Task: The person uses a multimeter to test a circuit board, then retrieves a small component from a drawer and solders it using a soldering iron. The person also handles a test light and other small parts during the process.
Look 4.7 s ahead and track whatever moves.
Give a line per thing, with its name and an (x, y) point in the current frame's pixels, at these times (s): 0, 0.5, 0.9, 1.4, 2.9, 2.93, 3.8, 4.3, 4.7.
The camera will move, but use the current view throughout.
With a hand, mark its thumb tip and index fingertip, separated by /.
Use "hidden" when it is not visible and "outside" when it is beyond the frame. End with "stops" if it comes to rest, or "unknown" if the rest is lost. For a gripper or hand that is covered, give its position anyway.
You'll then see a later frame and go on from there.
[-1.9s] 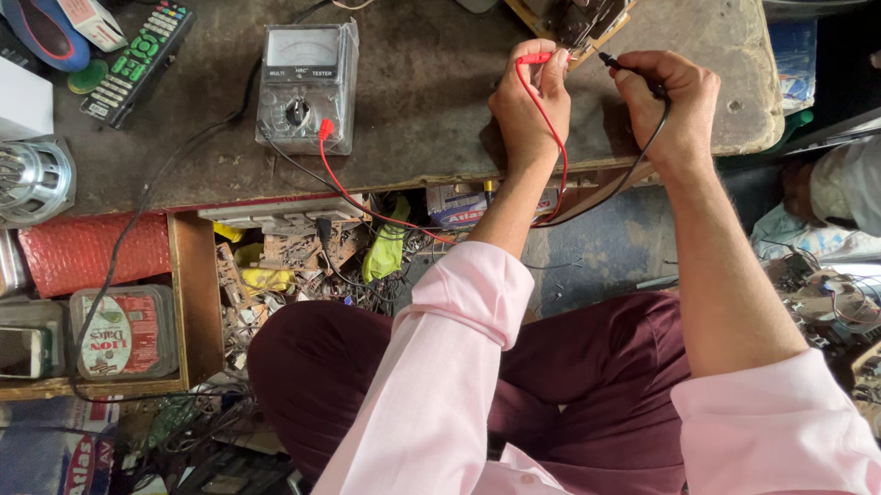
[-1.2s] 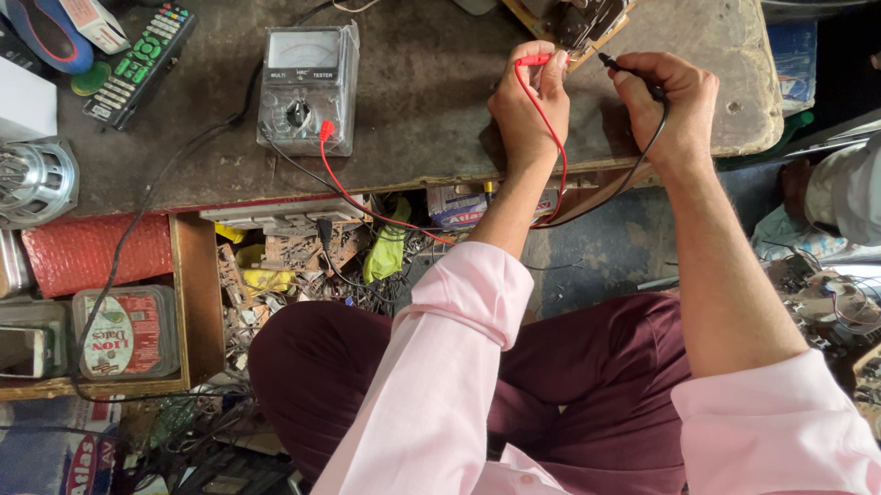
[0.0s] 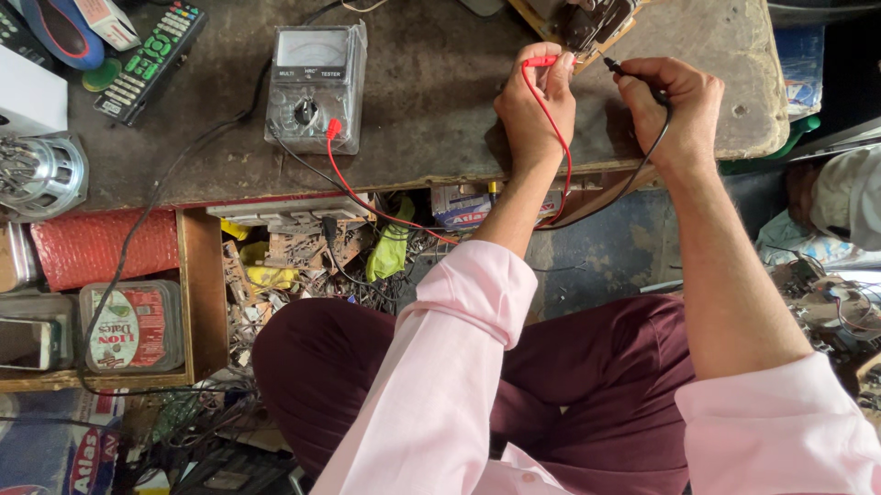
red multimeter probe: (546, 60) (527, 59) (527, 60) (537, 61) (535, 62) (535, 62) (544, 63) (548, 62) (619, 79)
left hand: (567, 50)/(558, 50) (545, 48)/(538, 47) (545, 49)/(539, 50) (560, 51)/(546, 50) (557, 49)/(543, 50) (558, 49)/(544, 50) (568, 53)/(553, 55) (569, 52)/(554, 49) (632, 96)/(621, 33)
right hand: (632, 82)/(623, 68) (638, 76)/(640, 67) (637, 87)/(641, 85) (620, 90)/(623, 83) (639, 86)/(638, 78) (640, 87)/(639, 79) (630, 78)/(630, 69) (627, 80)/(626, 71) (652, 82)/(649, 70)

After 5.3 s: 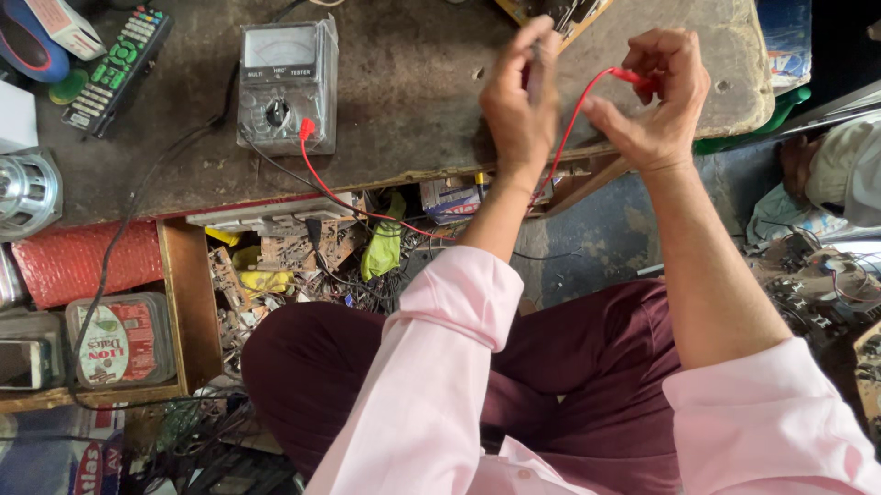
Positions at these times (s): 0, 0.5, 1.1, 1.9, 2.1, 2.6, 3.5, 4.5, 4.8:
red multimeter probe: (635, 77) (657, 57) (641, 58) (624, 55) (623, 55) (631, 58) (635, 61) (607, 63) (609, 63)
black multimeter probe: (534, 71) (511, 58) (521, 58) (527, 57) (527, 57) (534, 56) (520, 54) stops
left hand: (550, 44)/(544, 26) (537, 40)/(527, 48) (548, 46)/(537, 51) (549, 48)/(541, 49) (551, 47)/(542, 49) (557, 47)/(547, 47) (543, 40)/(532, 45) (546, 42)/(537, 44) (549, 43)/(539, 46)
right hand: (584, 101)/(638, 60) (660, 37)/(647, 34) (637, 51)/(631, 49) (618, 56)/(613, 42) (618, 54)/(612, 45) (631, 67)/(616, 54) (621, 60)/(630, 51) (604, 61)/(598, 52) (607, 62)/(600, 55)

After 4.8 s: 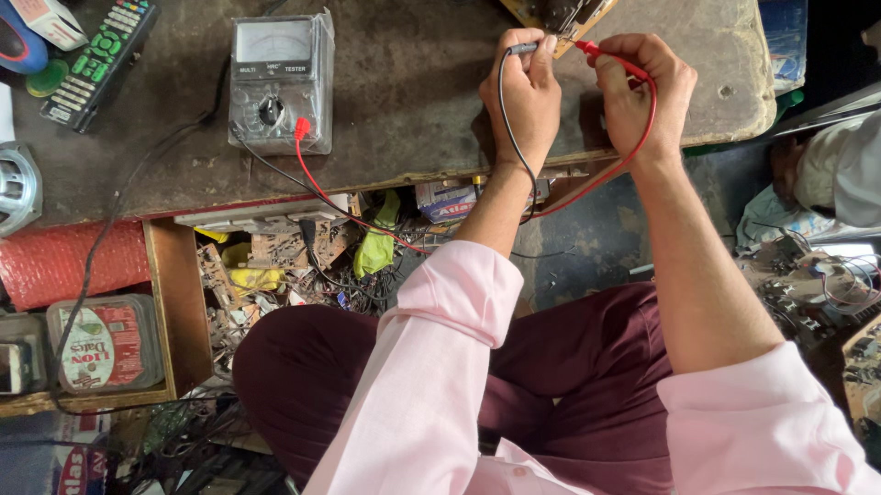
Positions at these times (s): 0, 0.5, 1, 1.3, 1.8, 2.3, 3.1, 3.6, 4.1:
red multimeter probe: (611, 59) (617, 75) (604, 84) (600, 82) (598, 81) (595, 75) (599, 70) (600, 70) (629, 52)
black multimeter probe: (526, 48) (534, 34) (536, 38) (534, 37) (533, 38) (533, 41) (533, 41) (534, 43) (511, 196)
left hand: (550, 37)/(540, 40) (562, 27)/(551, 24) (563, 27)/(551, 26) (559, 24)/(548, 28) (561, 24)/(548, 26) (559, 27)/(549, 32) (562, 28)/(555, 32) (558, 34)/(547, 37) (551, 195)/(550, 198)
right hand: (610, 59)/(602, 51) (619, 67)/(620, 62) (611, 77)/(612, 72) (604, 75)/(607, 71) (599, 71)/(604, 68) (597, 69)/(600, 64) (597, 71)/(600, 59) (595, 74)/(597, 71) (625, 60)/(620, 53)

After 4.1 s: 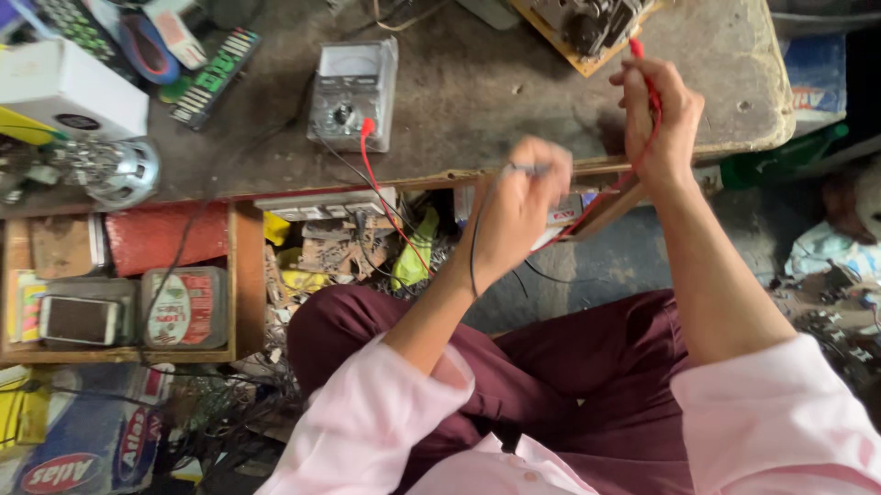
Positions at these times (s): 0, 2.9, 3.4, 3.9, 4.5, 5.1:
red multimeter probe: (646, 76) hidden hidden (255, 95) stops
black multimeter probe: (529, 169) hidden hidden hidden (192, 142) (192, 142)
wooden tool drawer with knob: hidden (547, 160) (547, 160) (547, 160) (547, 160) (536, 174)
right hand: (631, 68)/(627, 64) outside outside outside (879, 284)/(871, 264) (558, 203)/(545, 171)

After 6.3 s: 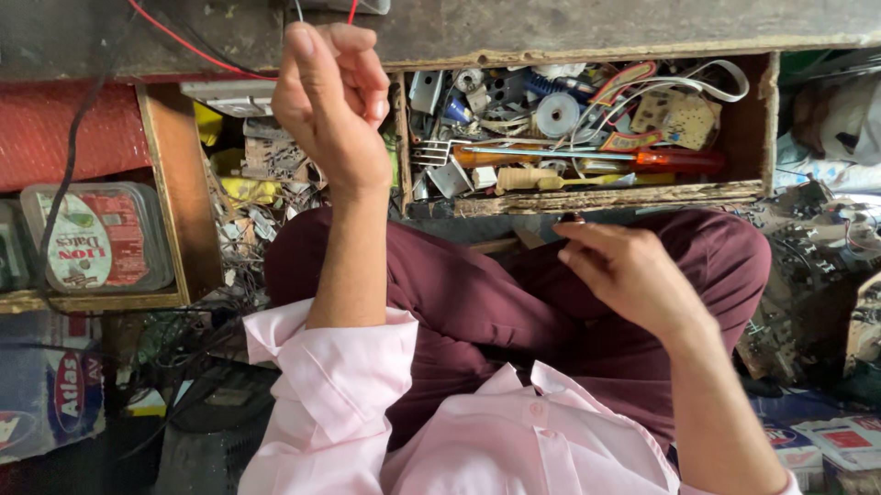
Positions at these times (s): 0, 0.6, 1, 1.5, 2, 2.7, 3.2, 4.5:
thin coil of solder wire: hidden hidden hidden hidden hidden (517, 120) (520, 133) (540, 141)
left hand: (295, 41)/(363, 51) (289, 37)/(355, 42) (289, 30)/(353, 38) (336, 27)/(385, 43) (440, 24)/(450, 49) (495, 113)/(489, 115) (503, 101)/(495, 108) (544, 152)/(527, 157)
right hand: (565, 254)/(558, 221) (526, 154)/(512, 147) (519, 158)/(522, 146) (505, 147)/(497, 138) (510, 143)/(506, 116) (551, 131)/(552, 110) (558, 152)/(570, 119) (563, 149)/(564, 138)

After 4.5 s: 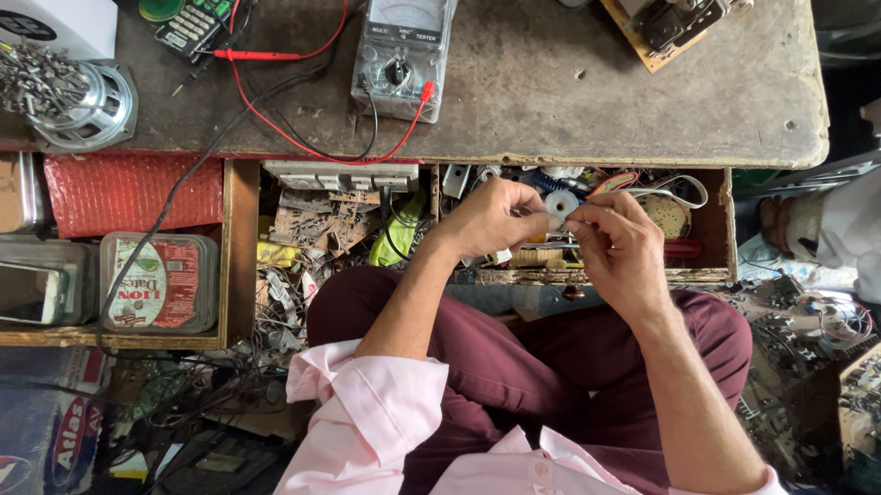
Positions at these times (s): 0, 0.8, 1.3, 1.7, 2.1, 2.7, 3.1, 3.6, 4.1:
thin coil of solder wire: (553, 217) (554, 190) (554, 192) (553, 193) (554, 189) (548, 167) (547, 164) (554, 160) (573, 178)
left hand: (557, 225)/(542, 229) (542, 177)/(546, 171) (542, 177)/(541, 178) (545, 181)/(543, 184) (544, 177)/(542, 182) (540, 170)/(538, 169) (534, 159)/(533, 158) (540, 160)/(542, 149) (569, 198)/(572, 173)
right hand: (571, 224)/(573, 216) (577, 215)/(580, 205) (571, 209)/(573, 201) (562, 205)/(563, 202) (569, 204)/(569, 198) (558, 196)/(559, 182) (561, 191)/(557, 193) (575, 186)/(574, 181) (591, 179)/(595, 158)

